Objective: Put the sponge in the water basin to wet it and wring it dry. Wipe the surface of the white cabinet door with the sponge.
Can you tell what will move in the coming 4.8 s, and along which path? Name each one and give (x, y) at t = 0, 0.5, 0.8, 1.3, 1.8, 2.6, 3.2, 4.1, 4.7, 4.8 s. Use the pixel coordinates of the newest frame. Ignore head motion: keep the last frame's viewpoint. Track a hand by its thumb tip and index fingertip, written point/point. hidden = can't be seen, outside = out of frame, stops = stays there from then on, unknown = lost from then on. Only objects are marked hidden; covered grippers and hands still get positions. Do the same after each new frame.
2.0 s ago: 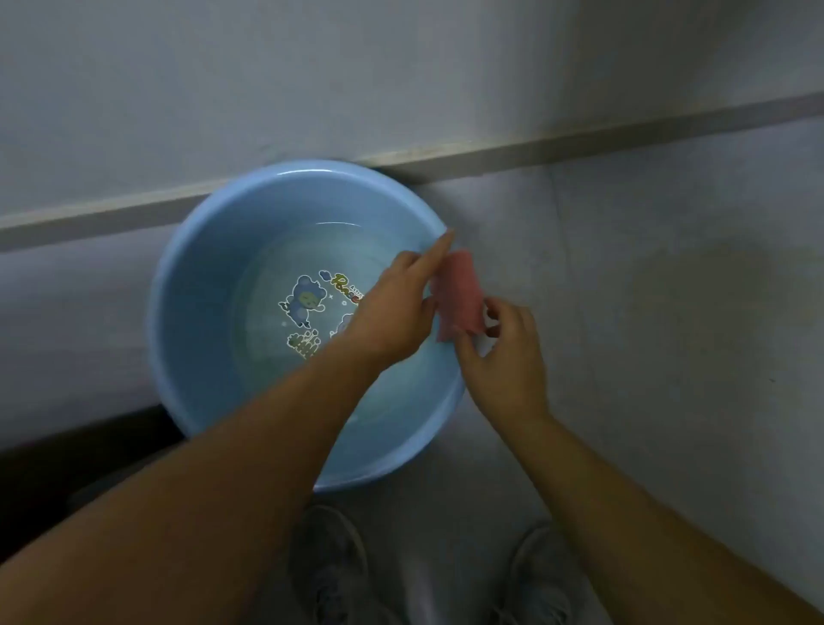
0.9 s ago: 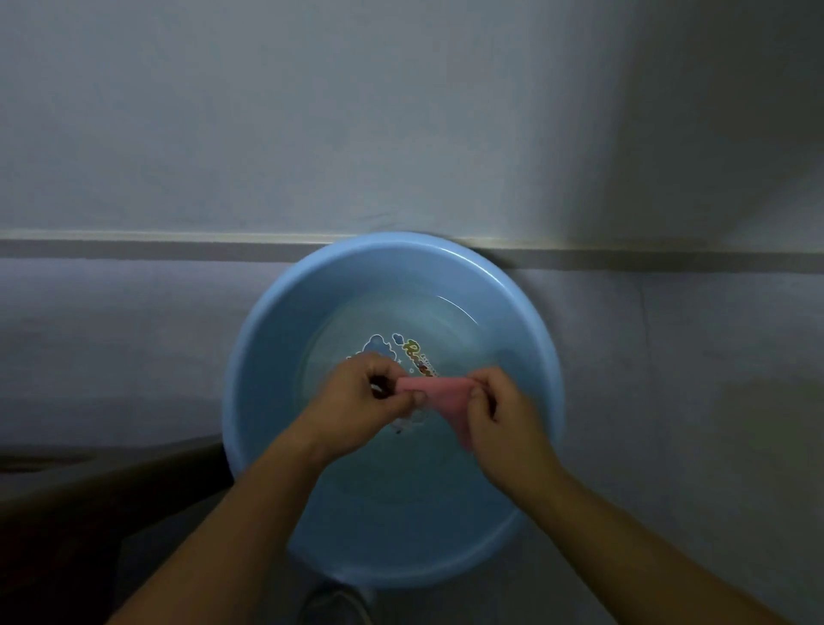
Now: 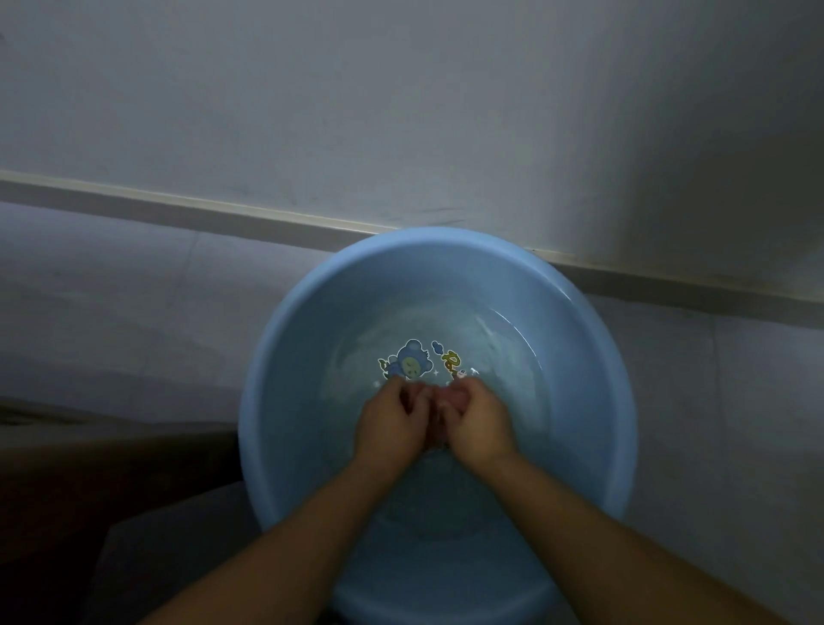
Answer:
pink sponge: (435, 403) hidden hidden hidden hidden outside hidden hidden hidden hidden
left hand: (422, 389)/(415, 401) (441, 367)/(455, 381) (435, 369)/(445, 385) (448, 360)/(463, 387) (443, 367)/(460, 410) (711, 298)/(721, 339) unknown
right hand: (446, 403)/(443, 394) (459, 366)/(446, 387) (447, 364)/(427, 389) (457, 359)/(445, 384) (460, 377)/(444, 407) outside/(702, 333) unknown

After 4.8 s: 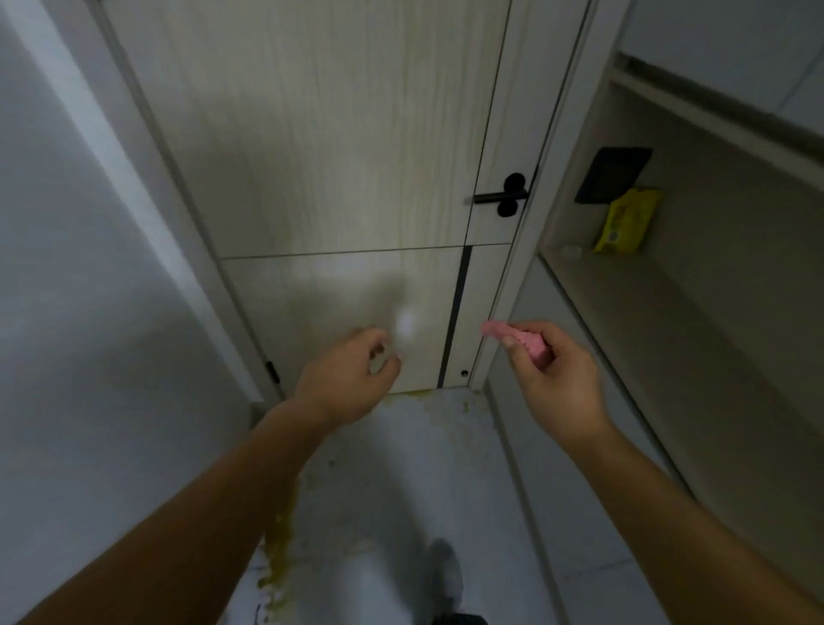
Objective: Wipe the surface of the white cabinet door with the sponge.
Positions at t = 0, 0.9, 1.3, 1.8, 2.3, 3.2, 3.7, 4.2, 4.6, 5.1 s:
pink sponge: (520, 341) (506, 177) (505, 188) (515, 202) (498, 193) (495, 33) outside hidden hidden hidden
left hand: (397, 355)/(389, 346) (464, 197)/(465, 188) (473, 192)/(476, 190) (478, 191)/(477, 197) (478, 192)/(463, 202) (418, 42)/(415, 46) outside outside outside outside
right hand: (508, 336)/(505, 335) (502, 186)/(499, 179) (502, 209)/(499, 185) (523, 192)/(516, 193) (507, 201)/(501, 192) (494, 31)/(492, 32) outside outside unknown

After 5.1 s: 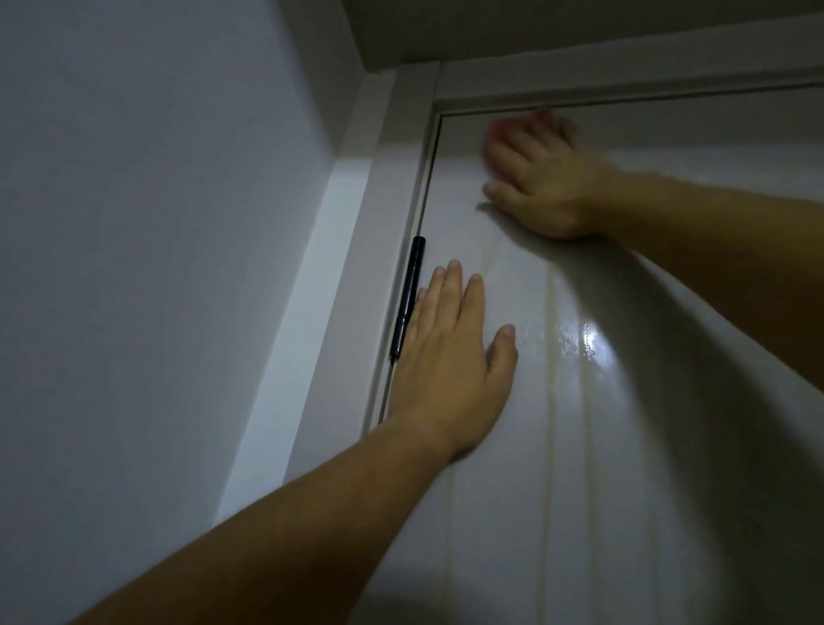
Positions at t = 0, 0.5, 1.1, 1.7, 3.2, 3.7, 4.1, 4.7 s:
pink sponge: (514, 139) (538, 137) (548, 180) (661, 125) outside outside outside outside
left hand: (505, 323)/(475, 262) (510, 321)/(485, 262) (519, 319)/(492, 258) (569, 299)/(533, 245) (773, 320)/(711, 267) outside outside outside
right hand: (483, 184)/(488, 131) (516, 177)/(527, 143) (537, 237)/(529, 169) (616, 165)/(635, 108) outside/(818, 134) outside outside outside

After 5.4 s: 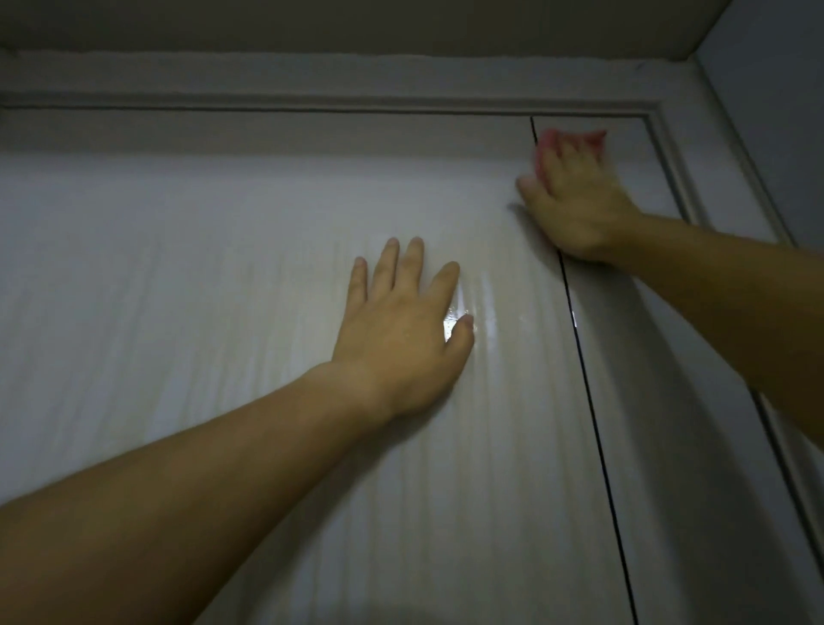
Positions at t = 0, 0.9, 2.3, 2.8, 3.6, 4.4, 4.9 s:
pink sponge: (568, 153) (637, 184) (462, 263) (493, 220) (370, 216) (227, 226) (43, 291)
left hand: (467, 309)/(454, 253) (471, 317)/(453, 253) (401, 333)/(390, 273) (329, 338)/(314, 285) (178, 357)/(175, 300) (12, 389)/(34, 326) outside
right hand: (520, 183)/(552, 136) (587, 210)/(626, 165) (447, 326)/(448, 251) (463, 258)/(483, 203) (310, 254)/(364, 205) (188, 277)/(222, 210) (13, 367)/(50, 286)

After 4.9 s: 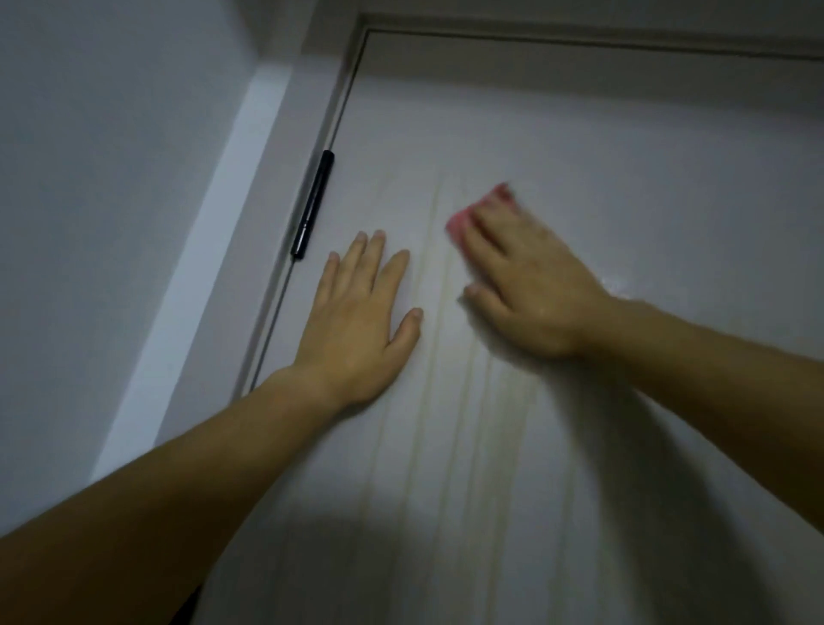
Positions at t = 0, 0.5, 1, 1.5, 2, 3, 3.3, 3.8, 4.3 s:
pink sponge: (482, 219) (401, 173) (361, 188) (322, 271) (411, 291) (599, 342) (710, 326) (812, 387) outside
left hand: (415, 307)/(402, 249) (353, 331)/(339, 267) (331, 382)/(310, 312) (322, 406)/(302, 337) (333, 399)/(313, 332) (532, 462)/(525, 386) (598, 473)/(581, 395) (715, 514)/(684, 431) outside
right hand: (467, 281)/(465, 213) (385, 218)/(385, 156) (349, 230)/(354, 173) (316, 325)/(306, 262) (414, 347)/(407, 284) (583, 412)/(586, 335) (673, 382)/(693, 311) (798, 454)/(801, 370) outside

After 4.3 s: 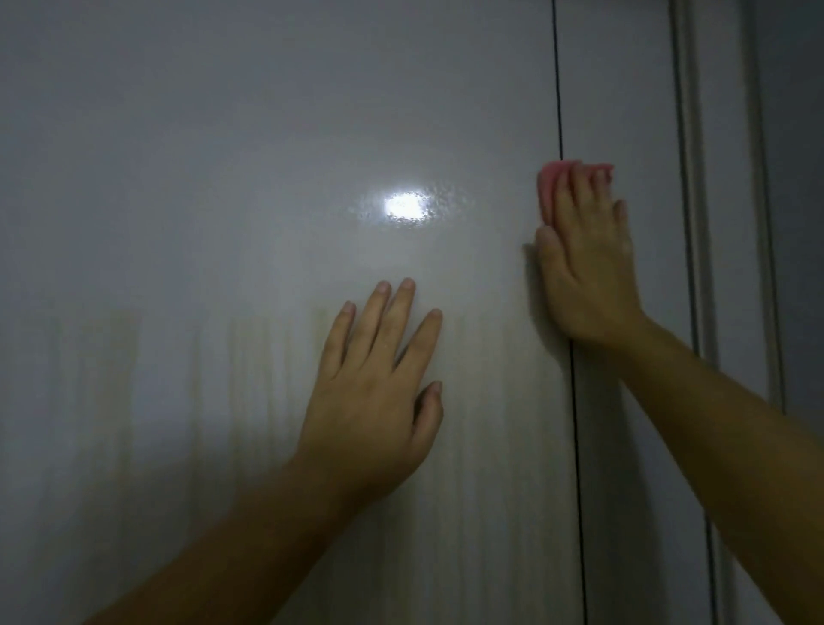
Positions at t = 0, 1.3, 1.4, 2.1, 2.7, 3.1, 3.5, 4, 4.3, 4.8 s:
pink sponge: (572, 192) (665, 338) (667, 369) (535, 402) (525, 292) (473, 280) (411, 277) (284, 315) (247, 262) (94, 306)
left hand: (431, 379)/(425, 312) (522, 449)/(509, 376) (522, 450)/(508, 377) (449, 469)/(444, 395) (358, 443)/(345, 373) (318, 451)/(300, 377) (275, 445)/(254, 365) (182, 461)/(151, 382) (106, 470)/(61, 391) outside
right hand: (541, 228)/(566, 173) (623, 369)/(664, 319) (623, 401)/(670, 349) (496, 461)/(526, 385) (491, 340)/(518, 273) (441, 332)/(466, 261) (382, 335)/(402, 260) (264, 400)/(265, 310) (233, 336)/(236, 251) (82, 399)/(80, 303)

